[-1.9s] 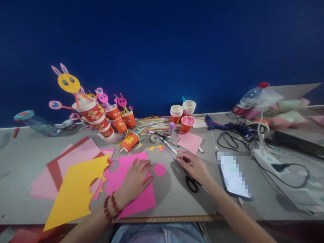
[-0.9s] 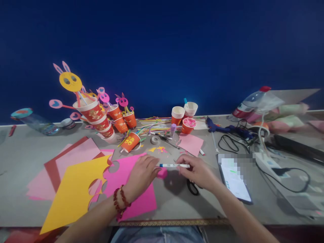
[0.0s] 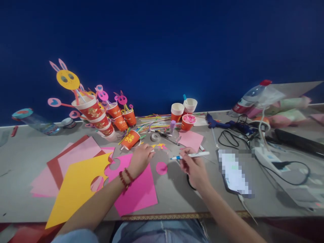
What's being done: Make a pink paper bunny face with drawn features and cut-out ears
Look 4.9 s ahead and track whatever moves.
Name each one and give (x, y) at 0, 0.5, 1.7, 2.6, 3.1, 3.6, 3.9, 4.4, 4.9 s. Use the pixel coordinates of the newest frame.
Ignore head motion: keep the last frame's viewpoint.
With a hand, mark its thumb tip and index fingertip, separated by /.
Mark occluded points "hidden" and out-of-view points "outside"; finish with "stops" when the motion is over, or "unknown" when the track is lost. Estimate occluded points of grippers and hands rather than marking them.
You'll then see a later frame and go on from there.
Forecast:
white marker with blue tip: (190, 156) (187, 162) (171, 162) stops
small whitish marker cap: (153, 146) hidden (157, 141) stops
left hand: (154, 152)/(154, 154) (157, 147)/(158, 145) (158, 185)/(160, 173) stops
right hand: (183, 151)/(185, 156) (177, 157)/(178, 161) (164, 163)/(166, 167) (164, 164)/(166, 167) (163, 164)/(165, 167) (164, 165)/(165, 168) (164, 165)/(166, 168) (165, 165)/(166, 168) (165, 163)/(166, 166)

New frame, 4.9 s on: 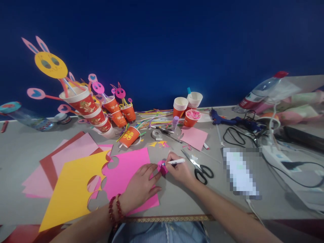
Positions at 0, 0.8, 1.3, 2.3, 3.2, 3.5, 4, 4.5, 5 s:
white marker with blue tip: (174, 162) (173, 162) (173, 163) (173, 163) (173, 163) (173, 163) (173, 162) (173, 162) (181, 160)

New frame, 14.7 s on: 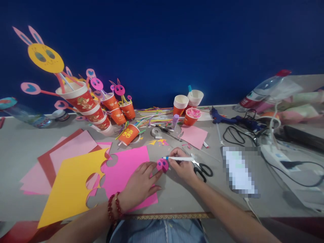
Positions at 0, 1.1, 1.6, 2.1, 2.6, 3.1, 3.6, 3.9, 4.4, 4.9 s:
white marker with blue tip: (179, 159) (173, 161) stops
right hand: (170, 159)/(171, 160) (165, 162)/(167, 165) (166, 162)/(168, 164) (167, 162)/(168, 165) (166, 163)/(169, 165) (166, 164)/(169, 166) (167, 165)/(168, 167) (166, 165)/(167, 167) (167, 162)/(169, 165) (166, 162)/(168, 165)

